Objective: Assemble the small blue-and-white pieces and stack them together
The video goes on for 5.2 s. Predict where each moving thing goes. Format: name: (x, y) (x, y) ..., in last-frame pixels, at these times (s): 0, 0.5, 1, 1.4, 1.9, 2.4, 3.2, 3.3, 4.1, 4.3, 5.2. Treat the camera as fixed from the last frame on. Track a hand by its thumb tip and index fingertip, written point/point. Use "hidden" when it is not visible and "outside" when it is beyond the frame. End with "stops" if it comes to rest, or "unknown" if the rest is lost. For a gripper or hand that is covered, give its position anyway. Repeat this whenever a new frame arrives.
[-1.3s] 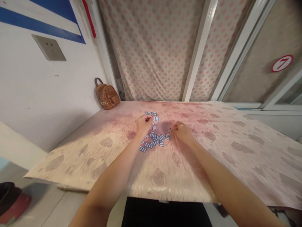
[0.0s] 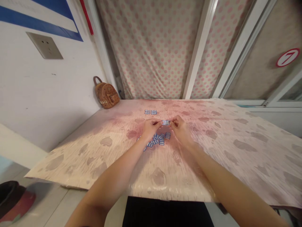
right hand: (171, 122)/(171, 123) (170, 122)/(171, 123) (168, 123)/(168, 124) (168, 132)/(168, 130) (171, 129)/(170, 133) (176, 127)/(174, 130) (171, 122)/(173, 125) (171, 122)/(174, 125) (169, 124)/(171, 126) (169, 126)/(171, 127) (178, 125)/(174, 122)

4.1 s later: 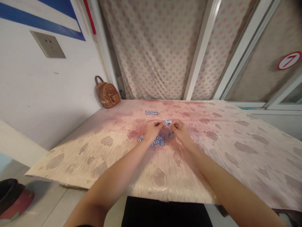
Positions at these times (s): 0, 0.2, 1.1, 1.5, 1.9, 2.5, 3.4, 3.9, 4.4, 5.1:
blue-and-white striped piece: hidden hidden (175, 126) (171, 121) (170, 122) (170, 122) hidden hidden hidden hidden
right hand: (170, 124)/(172, 127) (170, 127)/(172, 128) (179, 125)/(175, 123) (173, 123)/(175, 124) (171, 124)/(172, 126) (171, 124)/(172, 127) (169, 127)/(165, 121) (170, 135)/(171, 131) (173, 133)/(172, 130) (172, 122)/(172, 124)

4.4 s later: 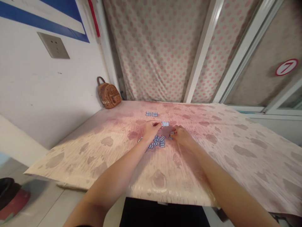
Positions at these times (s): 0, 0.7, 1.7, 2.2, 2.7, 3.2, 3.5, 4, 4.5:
blue-and-white striped piece: (171, 136) (171, 136) (171, 136) (171, 136) (171, 136) (170, 126) (170, 125) (170, 126) hidden
right hand: (173, 134)/(172, 132) (172, 124)/(172, 126) (170, 126)/(170, 129) (169, 128)/(166, 122) (170, 137)/(171, 133) (172, 126)/(172, 126) (171, 126)/(173, 127) (171, 126)/(172, 128) (169, 129)/(167, 120)

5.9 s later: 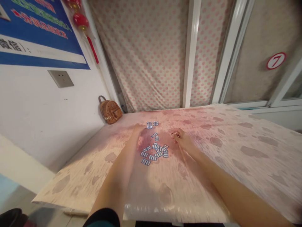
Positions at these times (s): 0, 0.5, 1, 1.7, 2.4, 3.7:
blue-and-white striped piece: (157, 137) (157, 137) (157, 137) (157, 137) (163, 138) (166, 135)
blue-and-white striped piece: (147, 149) (147, 149) (147, 149) hidden hidden (160, 136)
right hand: (173, 134)/(171, 133) (173, 135)/(171, 133) (172, 136)/(171, 133) (172, 138)/(169, 138) (167, 139)/(168, 141) (170, 135)/(171, 137)

